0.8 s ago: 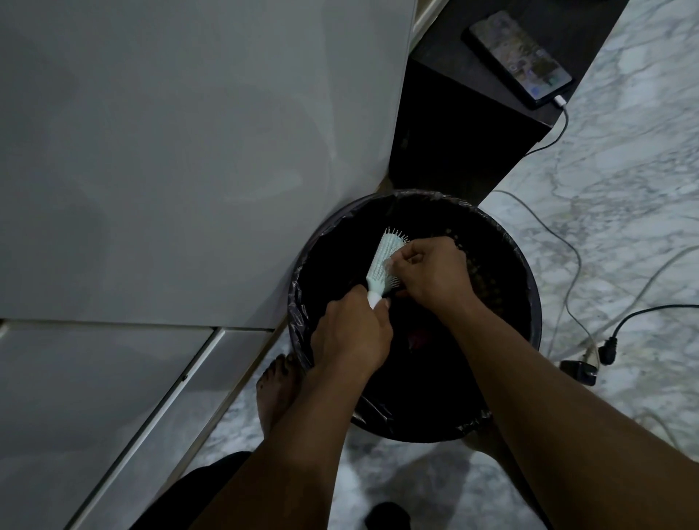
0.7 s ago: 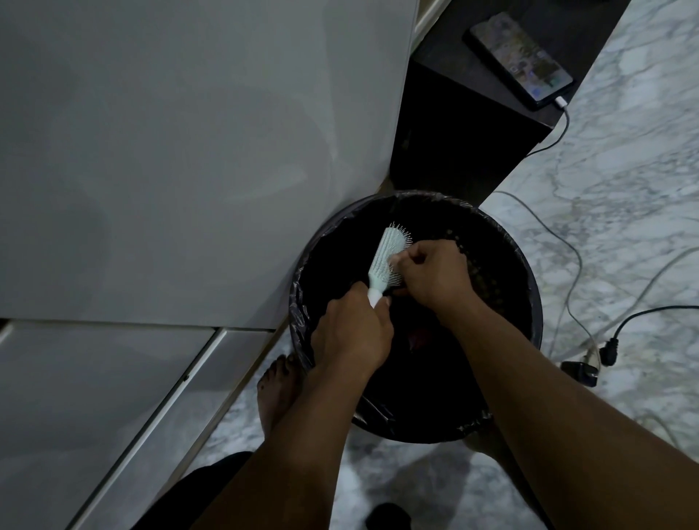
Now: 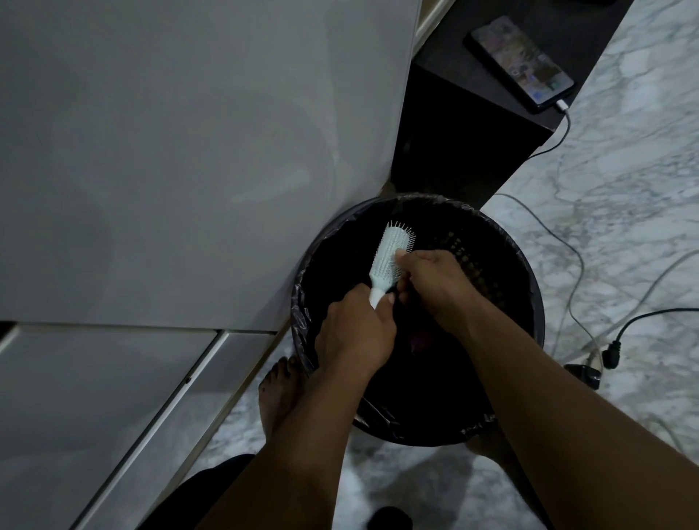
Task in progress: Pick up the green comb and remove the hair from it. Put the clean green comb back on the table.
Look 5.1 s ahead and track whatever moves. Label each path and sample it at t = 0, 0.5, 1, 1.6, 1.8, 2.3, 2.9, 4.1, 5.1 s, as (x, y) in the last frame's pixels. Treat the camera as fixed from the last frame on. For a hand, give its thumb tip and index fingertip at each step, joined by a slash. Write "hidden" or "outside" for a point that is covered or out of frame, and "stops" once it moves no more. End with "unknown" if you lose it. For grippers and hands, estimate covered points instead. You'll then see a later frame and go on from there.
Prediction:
pale green hairbrush: (387, 266) (389, 271) (383, 275) (385, 263) (385, 267) (385, 281) (412, 234) hidden hidden
left hand: (391, 289)/(379, 305) (393, 293)/(380, 307) (386, 297)/(374, 310) (391, 288)/(378, 303) (388, 290)/(375, 306) (392, 308)/(379, 321) (392, 349)/(351, 428) unknown
right hand: (397, 253)/(398, 277) (404, 247)/(406, 265) (384, 264)/(392, 266) (421, 234)/(411, 252) (444, 231)/(425, 263) (419, 246)/(411, 262) (516, 229)/(487, 188) unknown

